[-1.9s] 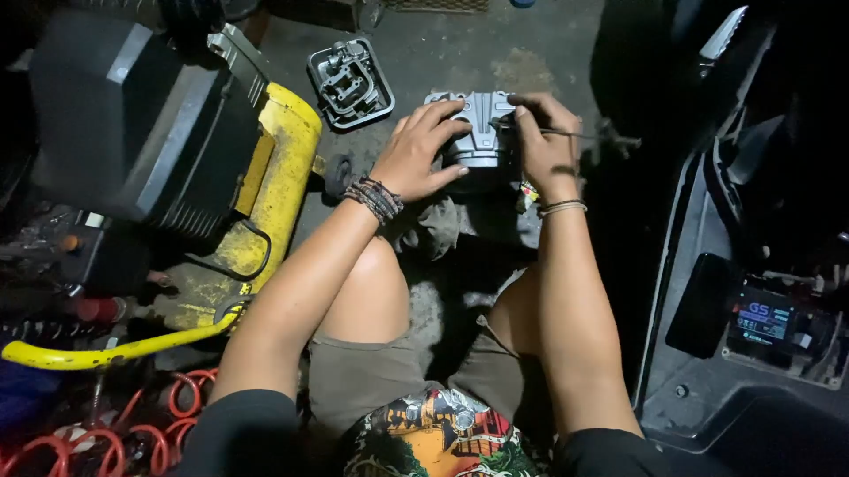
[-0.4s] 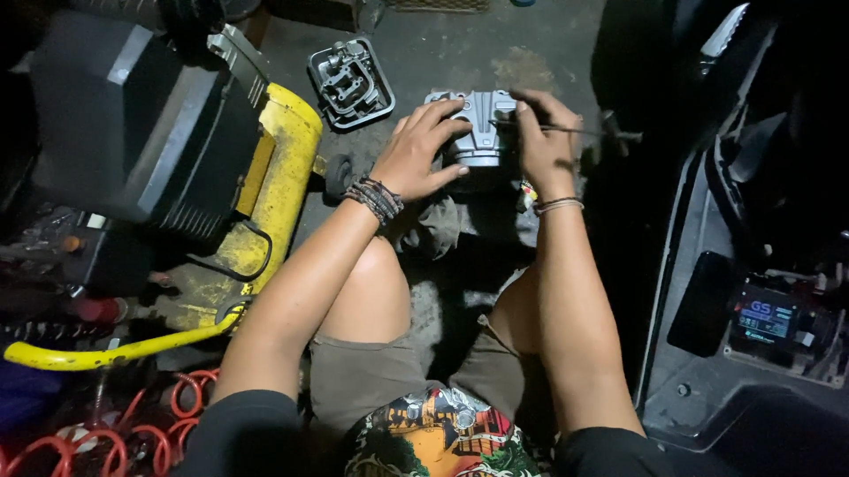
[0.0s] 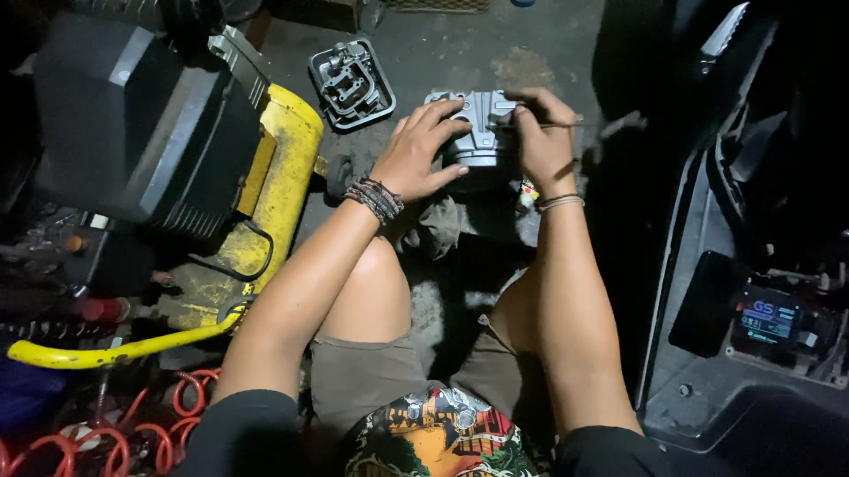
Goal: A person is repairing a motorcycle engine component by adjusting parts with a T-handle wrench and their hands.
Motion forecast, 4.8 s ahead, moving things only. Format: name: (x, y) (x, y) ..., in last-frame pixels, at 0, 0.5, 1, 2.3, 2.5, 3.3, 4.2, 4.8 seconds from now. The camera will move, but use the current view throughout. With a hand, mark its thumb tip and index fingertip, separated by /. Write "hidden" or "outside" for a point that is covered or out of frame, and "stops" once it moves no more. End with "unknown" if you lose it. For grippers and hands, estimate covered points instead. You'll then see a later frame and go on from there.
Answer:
T-handle wrench: (584, 126) (580, 130) (582, 127) (586, 133) (585, 130) (615, 152) (630, 144) (627, 143)
gray rag: (435, 227) (435, 227) (435, 227) (435, 227) (435, 227) (446, 200) (451, 207) (458, 199)
silver engine cylinder head: (478, 129) (475, 128) (477, 128) (477, 130) (476, 130) (502, 129) (509, 130) (499, 129)
left hand: (466, 170)/(469, 129) (463, 168)/(468, 129) (462, 167)/(468, 128) (466, 172)/(467, 130) (462, 175)/(466, 124) (473, 102)/(467, 99) (483, 96)/(485, 98) (477, 123)/(468, 120)
right hand: (519, 105)/(507, 91) (521, 113)/(502, 104) (521, 105)/(507, 94) (519, 107)/(513, 82) (519, 106)/(511, 83) (563, 105)/(557, 89) (570, 98)/(565, 85) (563, 98)/(552, 88)

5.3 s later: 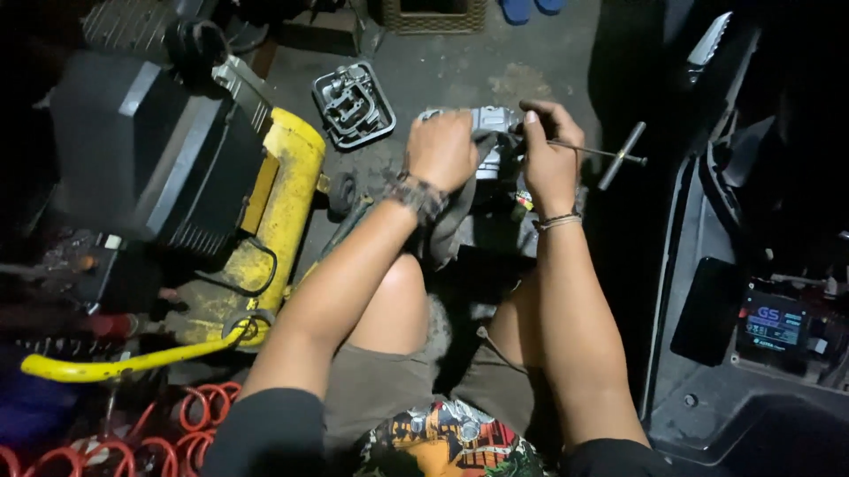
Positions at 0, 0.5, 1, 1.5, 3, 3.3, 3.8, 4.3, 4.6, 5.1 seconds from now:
T-handle wrench: (593, 151) (603, 162) (607, 138) (578, 154) (513, 95) (511, 111) (503, 118) (504, 122) (504, 122) (496, 127)
gray rag: (451, 219) (453, 219) (452, 228) (435, 197) (424, 206) (423, 202) (423, 208) (422, 209) (422, 209) (435, 238)
silver engine cylinder head: (488, 140) (492, 143) (495, 143) (478, 141) (459, 141) (463, 142) (463, 143) (464, 145) (466, 144) (478, 148)
left hand: (468, 145)/(466, 137) (471, 135)/(470, 131) (475, 141)/(474, 137) (432, 135)/(423, 128) (416, 135)/(407, 131) (413, 132)/(406, 129) (409, 132)/(404, 129) (413, 135)/(404, 131) (409, 132)/(403, 124) (461, 141)/(465, 123)
right hand: (529, 114)/(521, 102) (550, 113)/(543, 98) (560, 103)/(551, 95) (531, 108)/(521, 103) (487, 111)/(486, 92) (506, 126)/(487, 108) (496, 136)/(500, 137) (498, 138)/(500, 136) (496, 143)/(511, 119) (529, 128)/(528, 118)

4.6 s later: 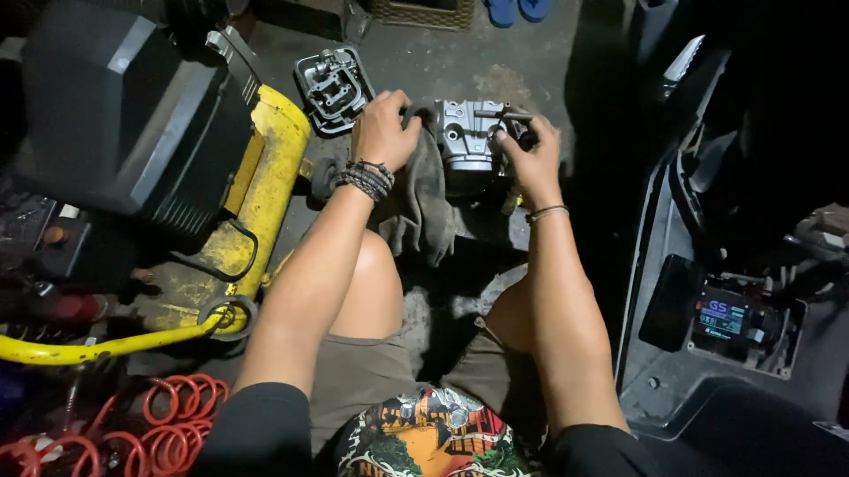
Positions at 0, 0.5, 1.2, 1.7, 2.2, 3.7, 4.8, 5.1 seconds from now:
gray rag: (423, 196) (438, 227) stops
silver engine cylinder head: (468, 135) (484, 139) stops
left hand: (413, 119)/(408, 110) (468, 131)/(474, 113) (469, 122)/(477, 108) (473, 123)/(481, 113) (475, 122)/(481, 105) (508, 148)/(496, 132) (474, 118)/(474, 97) (498, 141)/(486, 100)
right hand: (496, 137)/(512, 114) (533, 123)/(532, 113) (538, 120)/(543, 123) (540, 117)/(535, 115) (548, 116)/(540, 117) (512, 123)/(513, 85) (532, 115)/(537, 126) (531, 116)/(529, 103)

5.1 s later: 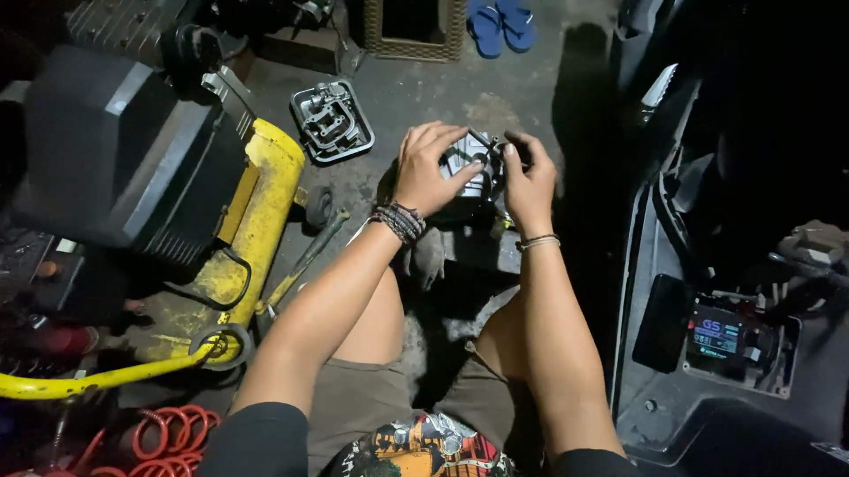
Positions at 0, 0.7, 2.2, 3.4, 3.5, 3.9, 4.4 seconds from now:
left hand: (480, 169)/(467, 132) (463, 153)/(466, 140) (460, 152)/(460, 140) (466, 153)/(468, 147) (463, 152)/(466, 145) (466, 155)/(469, 150) (464, 152)/(465, 143)
right hand: (510, 145)/(508, 133) (500, 151)/(500, 146) (515, 148)/(510, 174) (504, 152)/(512, 146) (507, 150)/(516, 136) (507, 149)/(515, 146) (520, 145)/(522, 152)

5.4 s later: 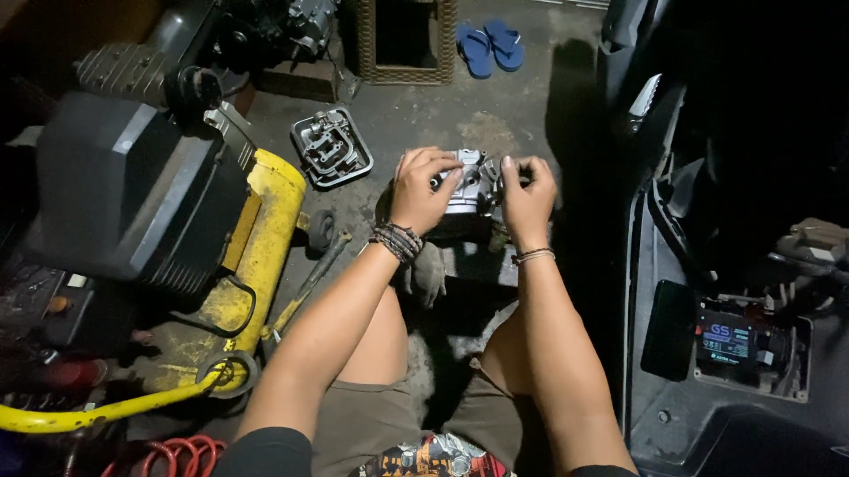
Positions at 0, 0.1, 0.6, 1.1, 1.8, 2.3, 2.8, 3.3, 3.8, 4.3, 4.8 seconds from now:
left hand: (459, 173)/(461, 167) (462, 177)/(463, 168) (458, 172)/(458, 162) (468, 182)/(465, 173) (466, 180)/(464, 166) (479, 196)/(472, 179) (462, 178)/(464, 169) (456, 171)/(455, 156) (478, 199)/(470, 179) (456, 175)/(455, 159) (479, 196)/(469, 174)
right hand: (508, 158)/(513, 177) (501, 165)/(509, 165) (507, 161)/(513, 178) (481, 174)/(502, 140) (508, 159)/(513, 168) (486, 172)/(502, 141) (484, 173)/(501, 148) (513, 160)/(517, 173) (491, 169)/(494, 142) (501, 165)/(507, 161) (495, 167)/(505, 141)

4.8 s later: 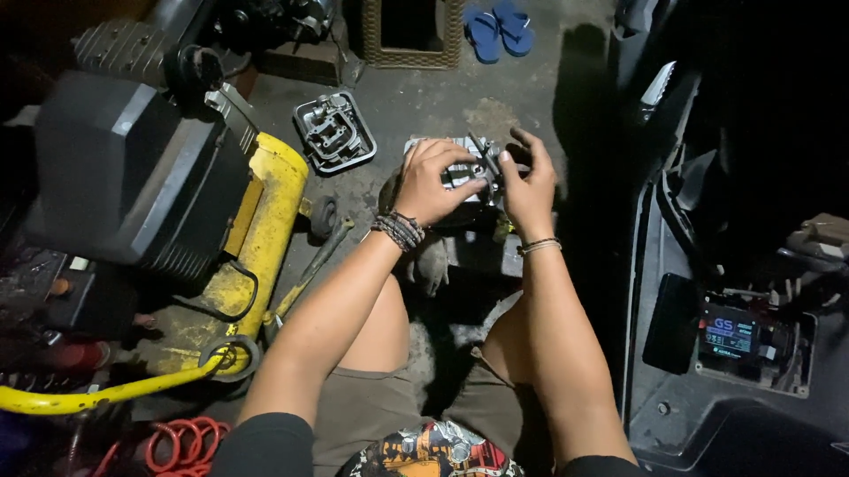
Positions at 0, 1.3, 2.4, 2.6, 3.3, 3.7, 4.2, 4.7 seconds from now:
silver engine cylinder head: (464, 174) (467, 174) (469, 194) (465, 200) (468, 183) (465, 188) (465, 170) (468, 168)
left hand: (484, 184)/(476, 161) (455, 155)/(463, 147) (464, 188)/(467, 181) (465, 196)/(459, 185) (464, 189)/(456, 167) (457, 176)/(454, 159) (456, 145)/(463, 136) (458, 154)/(466, 147)
right hand: (502, 154)/(513, 127) (506, 154)/(514, 155) (504, 194)/(520, 228) (488, 206)/(509, 193) (513, 193)/(556, 152) (504, 166)/(508, 188) (505, 147)/(516, 128) (510, 150)/(518, 136)

